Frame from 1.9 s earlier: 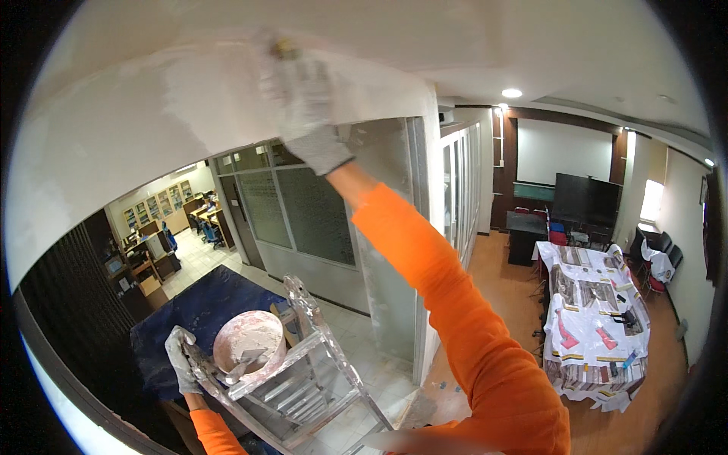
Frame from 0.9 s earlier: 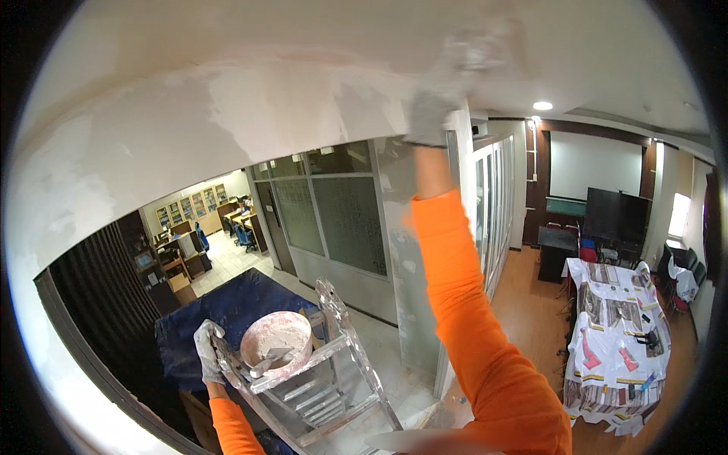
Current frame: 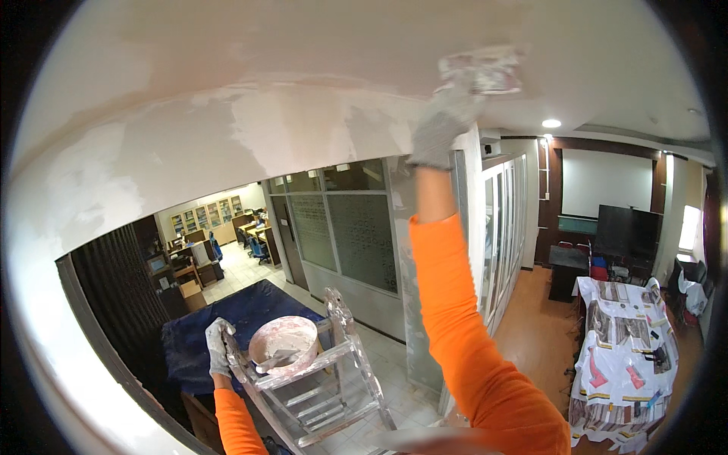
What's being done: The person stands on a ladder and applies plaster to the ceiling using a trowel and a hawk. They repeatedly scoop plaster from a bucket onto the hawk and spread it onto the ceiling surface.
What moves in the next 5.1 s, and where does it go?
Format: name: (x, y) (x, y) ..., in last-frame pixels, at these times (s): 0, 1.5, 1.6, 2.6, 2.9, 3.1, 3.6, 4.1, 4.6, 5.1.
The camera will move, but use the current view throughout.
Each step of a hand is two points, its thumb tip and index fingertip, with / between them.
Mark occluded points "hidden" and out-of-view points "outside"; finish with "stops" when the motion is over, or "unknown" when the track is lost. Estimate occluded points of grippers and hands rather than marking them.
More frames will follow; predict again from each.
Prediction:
pink plaster-stained plastic spreader: (482, 71) (386, 89) (382, 112) (495, 84) (386, 94) (473, 96) (334, 80) (457, 68) (432, 90) (375, 19)
left hand: (220, 324)/(229, 331) (210, 328)/(219, 339) (208, 330)/(217, 341) (214, 328)/(221, 339) (213, 328)/(220, 338) (211, 330)/(219, 341) (210, 330)/(217, 339) (211, 331)/(219, 340) (210, 328)/(219, 338) (210, 325)/(220, 334)
right hand: (467, 76)/(462, 70) (379, 105)/(388, 80) (384, 123)/(392, 103) (465, 85)/(487, 80) (387, 104)/(400, 89) (445, 103)/(456, 95) (333, 94)/(350, 68) (457, 38)/(475, 41) (423, 93)/(432, 78) outside

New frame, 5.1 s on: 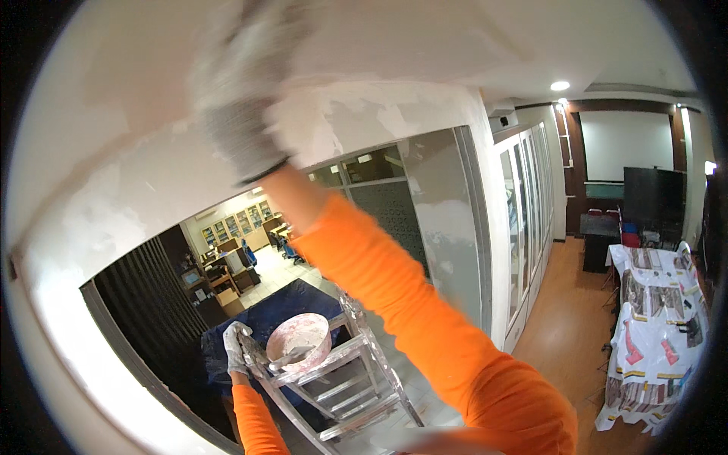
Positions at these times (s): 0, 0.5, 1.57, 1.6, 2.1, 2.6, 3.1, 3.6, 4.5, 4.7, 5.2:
pink plaster-stained plastic spreader: (279, 17) (399, 60) (257, 340) (290, 326) (448, 350) (403, 346) (335, 396) (268, 399) (334, 387) (341, 382) (343, 382)
metal putty knife: (291, 356) (291, 356) (291, 356) (291, 356) (291, 356) (291, 356) (291, 356) (291, 356) (297, 330) (310, 333) (308, 316)
left hand: (235, 326)/(245, 333) (235, 326)/(244, 335) (239, 327)/(247, 331) (246, 324)/(255, 329) (220, 341)/(226, 335) (302, 399)/(310, 397) (346, 411)/(336, 397) (282, 420)/(272, 409) (326, 401)/(326, 389) (334, 394)/(337, 383) (337, 397)/(335, 383)
right hand: (217, 18)/outside (364, 78)/(368, 67) (295, 349)/(265, 334) (319, 340)/(293, 327) (457, 357)/(462, 340) (417, 358)/(418, 335) (349, 393)/(340, 379) (294, 363)/(292, 351) (302, 328)/(294, 320) (325, 327)/(312, 322) (310, 288)/(313, 298)

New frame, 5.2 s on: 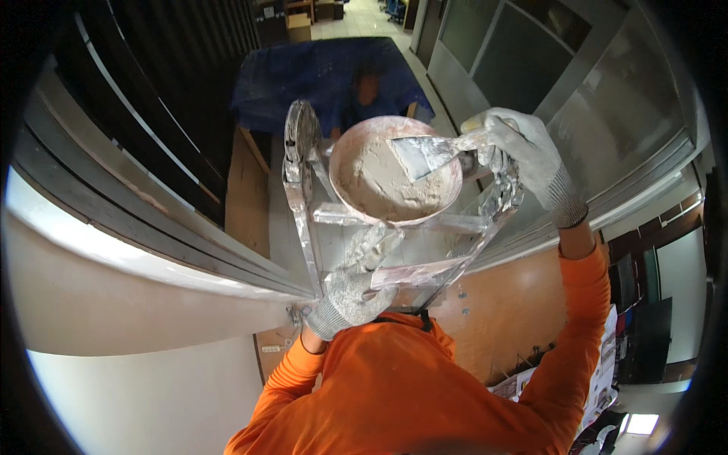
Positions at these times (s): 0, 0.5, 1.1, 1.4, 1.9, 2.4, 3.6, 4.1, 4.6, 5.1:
pink plaster-stained plastic spreader: (415, 274) (392, 264) (413, 302) (382, 250) (398, 169) (450, 196) (369, 218) (391, 218) (367, 233) (438, 279)
metal putty knife: (441, 150) (476, 176) (463, 246) (535, 201) (457, 214) (535, 186) hidden (615, 11) (533, 157) (492, 212)
left hand: (393, 289)/(405, 269) (364, 287)/(373, 272) (373, 311)/(385, 297) (355, 280)/(359, 269) (412, 226)/(404, 203) (446, 231)/(449, 216) (368, 253)/(366, 239) (385, 254)/(385, 242) (349, 266)/(356, 260) (392, 299)/(397, 283)
right hand: (488, 121)/(470, 130) (537, 200)/(513, 171) (501, 243)/(490, 228) (564, 239)/(566, 217) (476, 284)/(489, 263) (565, 255)/(577, 236) unknown

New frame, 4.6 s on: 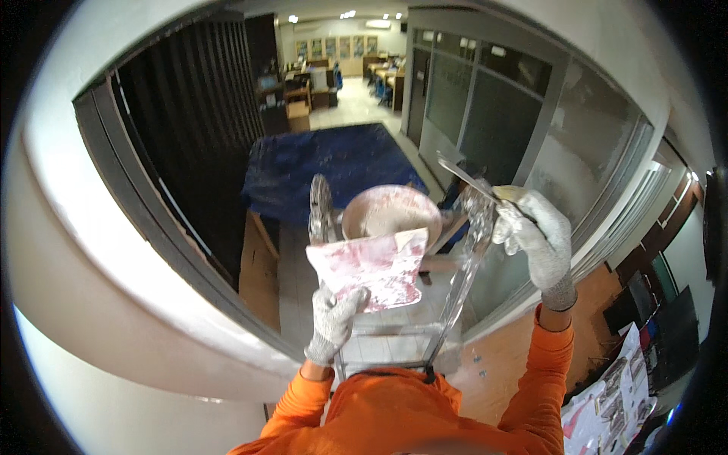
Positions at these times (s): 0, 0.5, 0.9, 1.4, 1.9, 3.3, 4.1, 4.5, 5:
pink plaster-stained plastic spreader: (371, 270) (432, 300) (435, 318) (397, 298) (381, 244) outside hidden hidden hidden
metal putty knife: (478, 185) (469, 240) (466, 280) (455, 223) (441, 220) (434, 241) stops
left hand: (359, 295)/(364, 293) (396, 320)/(399, 306) (400, 324)/(409, 310) (367, 313)/(374, 297) (364, 273)/(361, 249) (322, 202)/(307, 175) (325, 201)/(311, 175) (328, 201)/(313, 172) (338, 202)/(323, 176)
right hand: (513, 220)/(498, 199) (495, 253)/(485, 257) (488, 279)/(475, 278) (486, 237)/(479, 217) (448, 231)/(444, 205) unknown

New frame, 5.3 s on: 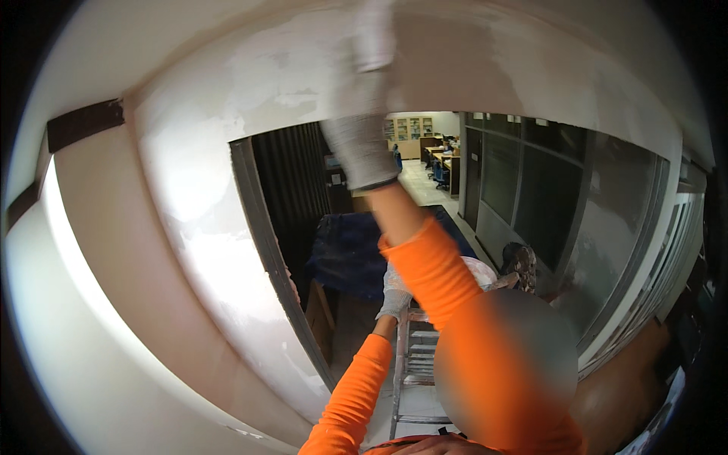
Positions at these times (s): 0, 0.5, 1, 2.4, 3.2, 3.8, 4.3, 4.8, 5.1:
pink plaster-stained plastic spreader: (375, 32) (441, 4) (294, 47) (181, 94) (504, 204) (364, 28) (337, 5) (343, 25) (337, 9)
right hand: (343, 72)/(361, 29) (412, 23)/(428, 29) (276, 92)/(273, 49) (196, 138)/(198, 111) (512, 225)/(503, 214) (352, 21)/(331, 30) outside/(324, 5) (311, 11)/(327, 9) (310, 1)/(342, 2)

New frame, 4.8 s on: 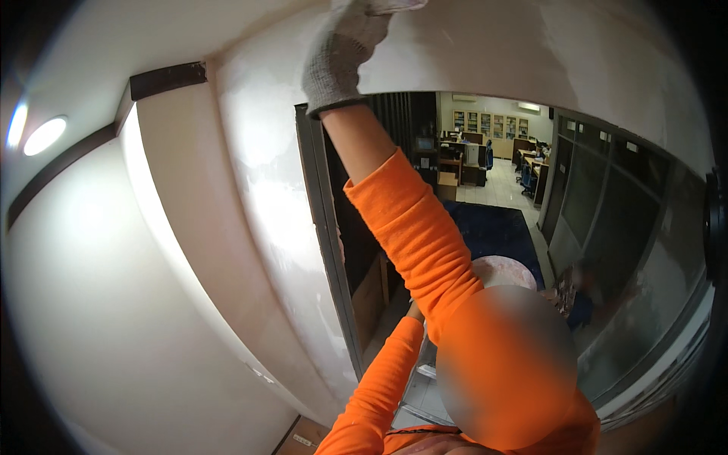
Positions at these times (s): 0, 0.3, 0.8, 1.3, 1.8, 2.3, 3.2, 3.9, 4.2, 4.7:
pink plaster-stained plastic spreader: (389, 5) outside outside (355, 2) outside outside outside outside (279, 6) outside
right hand: outside outside outside outside/(326, 3) outside outside outside outside (292, 8)/outside outside

